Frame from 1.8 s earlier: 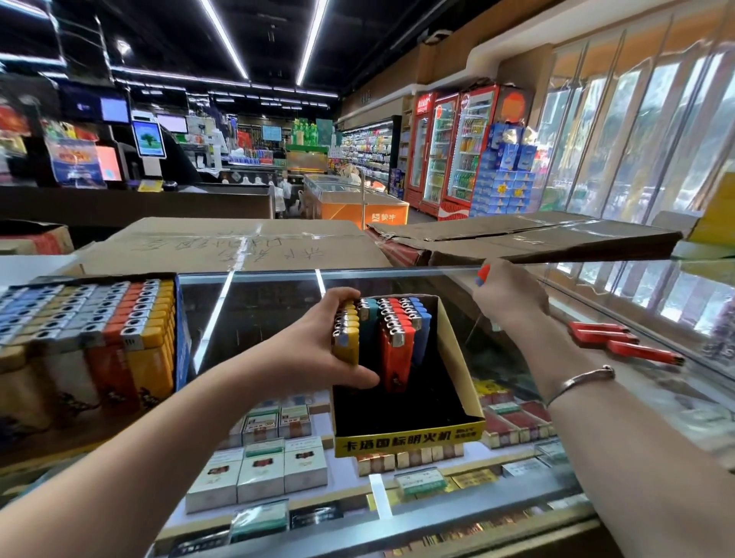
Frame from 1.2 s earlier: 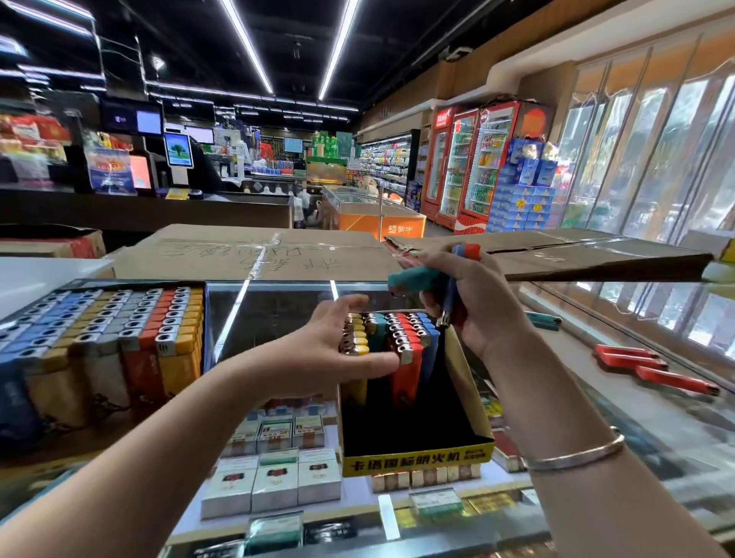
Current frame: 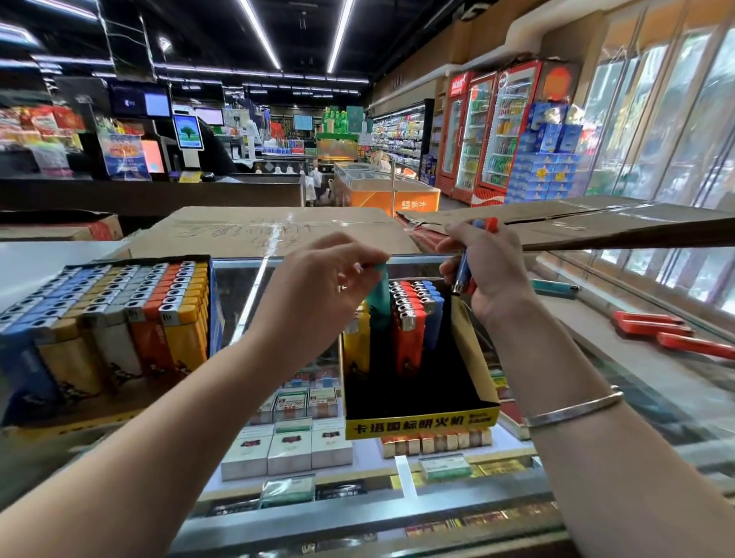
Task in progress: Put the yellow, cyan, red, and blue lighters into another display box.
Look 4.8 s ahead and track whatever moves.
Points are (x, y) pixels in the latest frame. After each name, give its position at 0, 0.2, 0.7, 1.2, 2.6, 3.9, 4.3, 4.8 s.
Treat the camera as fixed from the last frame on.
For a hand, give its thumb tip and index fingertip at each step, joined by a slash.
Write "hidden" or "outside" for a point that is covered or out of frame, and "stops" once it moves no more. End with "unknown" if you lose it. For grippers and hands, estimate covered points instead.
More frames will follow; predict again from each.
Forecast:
cyan lighter: (378, 292) (383, 314) (381, 327) stops
blue lighter: (465, 265) (464, 263) (459, 254) (417, 245) (437, 320) (439, 327) stops
red lighter: (481, 255) (481, 254) (480, 249) (446, 232) (463, 283) (444, 229) (404, 234) (415, 324)
left hand: (378, 274)/(391, 252) (389, 290)/(398, 277) (393, 293)/(398, 290) (409, 283)/(398, 251) (446, 292)/(461, 269) (416, 277)/(410, 235) (398, 251)/(400, 223) (437, 300)/(426, 283)
right hand: (447, 221)/(444, 230) (447, 221)/(444, 230) (457, 196)/(450, 221) (413, 205)/(405, 216) (419, 275)/(432, 280) (423, 209)/(428, 219) (415, 198)/(404, 231) (420, 259)/(419, 272)

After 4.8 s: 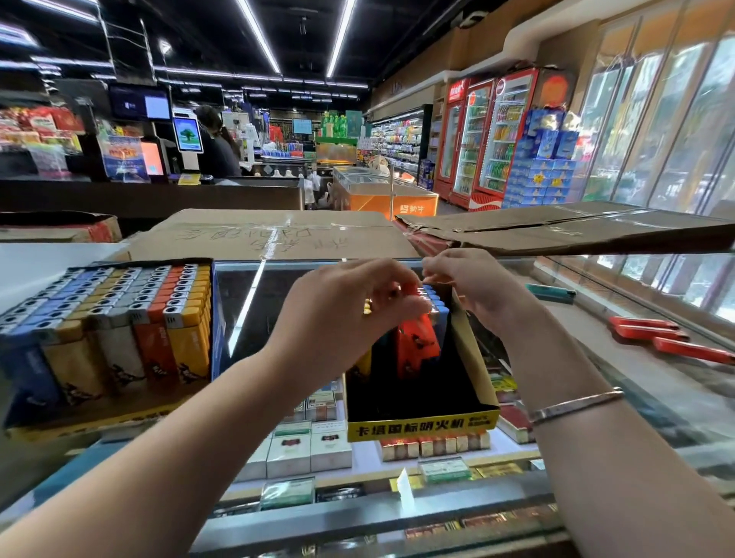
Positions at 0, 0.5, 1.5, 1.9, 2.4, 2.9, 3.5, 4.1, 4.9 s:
red lighter: (418, 328) (421, 356) (434, 352) stops
cyan lighter: (551, 293) (551, 293) (551, 293) (551, 293) (551, 293) (514, 297) (652, 329) (643, 333) (635, 319)
red lighter: (694, 351) (694, 351) (694, 351) (694, 351) (694, 351) (694, 351) (655, 337) (622, 324) (619, 313)
red lighter: (650, 334) (650, 334) (650, 334) (650, 334) (650, 334) (650, 334) (650, 334) (636, 331) (619, 327)
left hand: (439, 304)/(428, 287) (440, 327)/(416, 312) (392, 355)/(379, 261) (408, 359)/(385, 272) (408, 354)/(385, 269) (412, 351)/(388, 272) (420, 351)/(399, 281) (422, 353)/(399, 283) (415, 364)/(394, 277)
right hand: (421, 263)/(419, 276) (407, 273)/(402, 288) (422, 288)/(424, 291) (475, 265)/(474, 277) (532, 300)/(534, 276) (525, 308)/(528, 291) (657, 337)/(676, 298) (642, 353)/(652, 323) (626, 339)/(633, 328)

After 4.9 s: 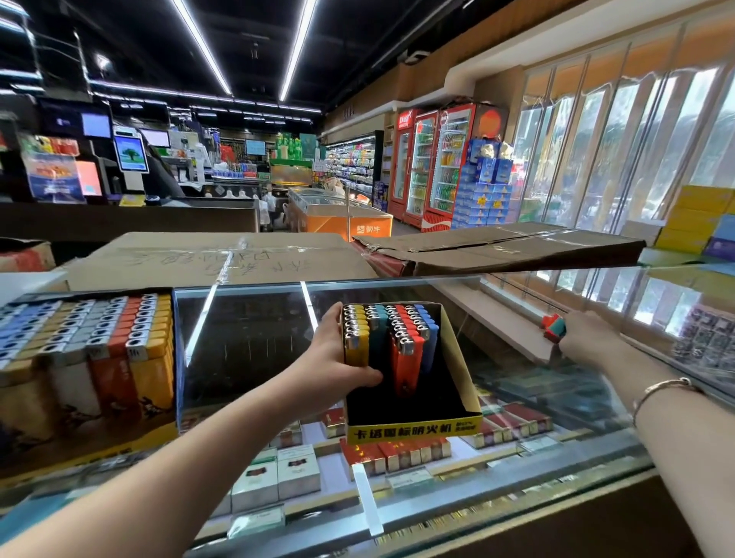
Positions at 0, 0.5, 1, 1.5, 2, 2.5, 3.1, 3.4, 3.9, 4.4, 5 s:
cyan lighter: (558, 328) (451, 285) (400, 278) (404, 280) (398, 283) (427, 296) (428, 304) (432, 304) (446, 287) (406, 283) (402, 282)
red lighter: (550, 322) (460, 292) (393, 272) (383, 269) (352, 250) (375, 315) (402, 375) (391, 377) (390, 378) stops
red lighter: (551, 335) (466, 312) (445, 303) (419, 292) (386, 278) (426, 276) (416, 277) (417, 276) (406, 274) (391, 271) (366, 264)
left hand: (380, 380)/(357, 299) (356, 392)/(357, 303) (378, 307)/(370, 284) (366, 284)/(369, 272) (344, 274)/(340, 261) (373, 292)/(391, 269) (414, 357)/(422, 339) (401, 357)/(403, 338) (410, 357)/(404, 357) (382, 322)/(382, 276) (357, 278)/(355, 254)
right hand: (559, 345)/(564, 335) (441, 293)/(450, 280) (382, 243)/(382, 252) (390, 230)/(364, 238) (375, 240)/(354, 240) (403, 257)/(401, 262) (391, 267)/(387, 275) (390, 267)/(386, 274) (416, 245)/(412, 254) (386, 245)/(380, 251) (381, 243)/(386, 255)

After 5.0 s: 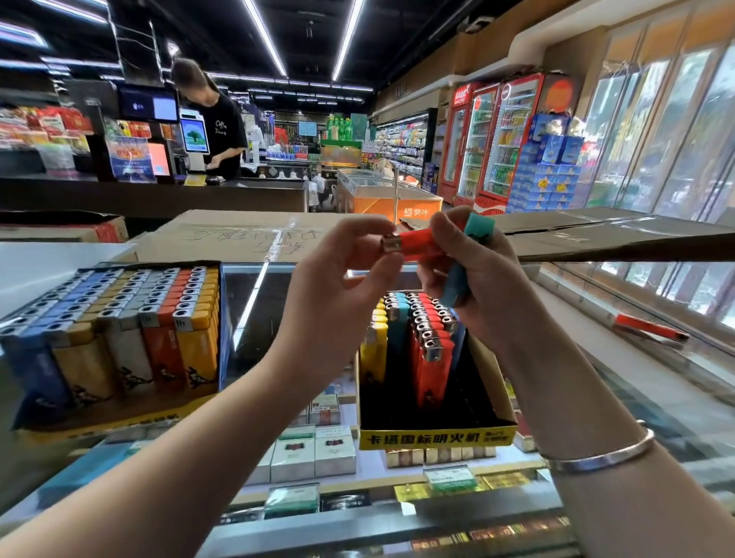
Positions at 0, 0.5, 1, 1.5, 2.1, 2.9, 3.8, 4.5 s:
cyan lighter: (464, 262) (489, 273) (483, 274) (478, 276) (477, 274) (477, 269) (435, 246) (401, 320)
red lighter: (416, 243) (444, 347) (439, 316) (446, 340) (444, 380) (437, 381) stops
left hand: (404, 259)/(404, 231) (447, 313)/(474, 296) (408, 304)/(422, 289) (456, 298)/(450, 275) (471, 356)/(452, 341) (473, 361)/(453, 353) (411, 269)/(409, 262) (411, 302)/(417, 275)
right hand: (434, 220)/(438, 234) (464, 231)/(459, 250) (455, 230)/(452, 252) (449, 232)/(446, 253) (448, 231)/(444, 254) (457, 219)/(450, 251) (440, 233)/(428, 242) (418, 265)/(419, 276)

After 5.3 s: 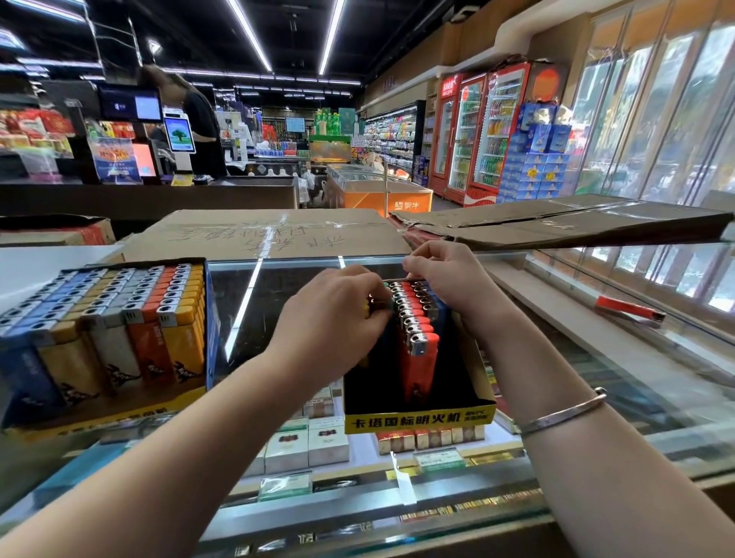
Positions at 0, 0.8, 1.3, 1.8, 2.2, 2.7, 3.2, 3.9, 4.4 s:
yellow and black lighter display box: (417, 359) (417, 359) (417, 359) (417, 359) (417, 359) (417, 359) (417, 359) (417, 359) (419, 342)
red lighter: (629, 309) (629, 309) (563, 307) (480, 243) (393, 265) (419, 367) (421, 368) (532, 293) (532, 293)
left hand: (392, 304)/(392, 289) (393, 325)/(398, 291) (392, 324)/(418, 285) (377, 335)/(427, 298) (377, 337)/(425, 301) (379, 338)/(423, 301) (383, 337)/(422, 298) (383, 332)/(407, 269) (394, 347)/(376, 284)
right hand: (399, 254)/(401, 266) (586, 317)/(606, 292) (571, 316)/(582, 305) (485, 263)/(485, 249) (432, 261)/(423, 238) (425, 332)/(409, 321) (424, 352)/(407, 333) (481, 312)/(487, 281) (463, 346)/(459, 307)

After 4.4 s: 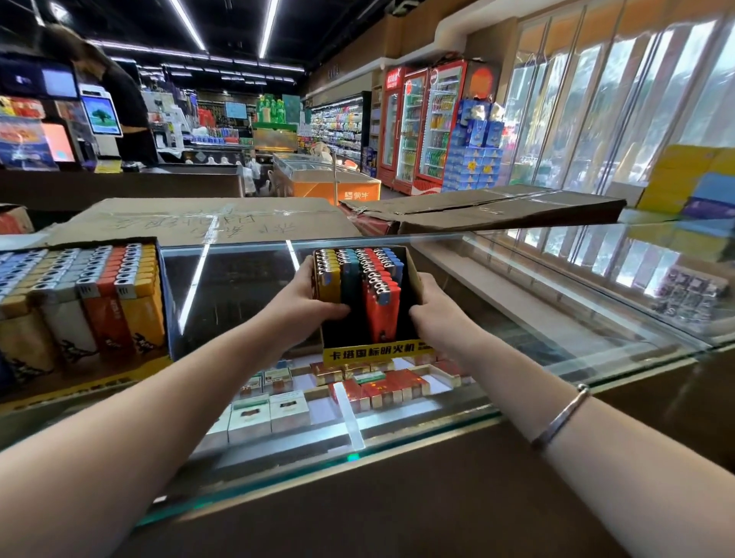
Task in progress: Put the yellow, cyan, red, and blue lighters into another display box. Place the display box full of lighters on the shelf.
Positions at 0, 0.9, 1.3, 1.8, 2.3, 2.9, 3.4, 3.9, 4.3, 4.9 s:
yellow and black lighter display box: (370, 307) (446, 267) (445, 270) (450, 267) (561, 264) outside outside outside outside outside
left hand: (348, 313)/(329, 259) (435, 271)/(421, 231) (437, 264)/(418, 222) (438, 262)/(419, 227) (537, 267)/(539, 212) outside outside outside outside outside
right hand: (408, 310)/(404, 277) (483, 269)/(471, 258) (480, 271)/(475, 252) (489, 264)/(472, 258) (604, 274)/(596, 251) outside outside outside outside outside

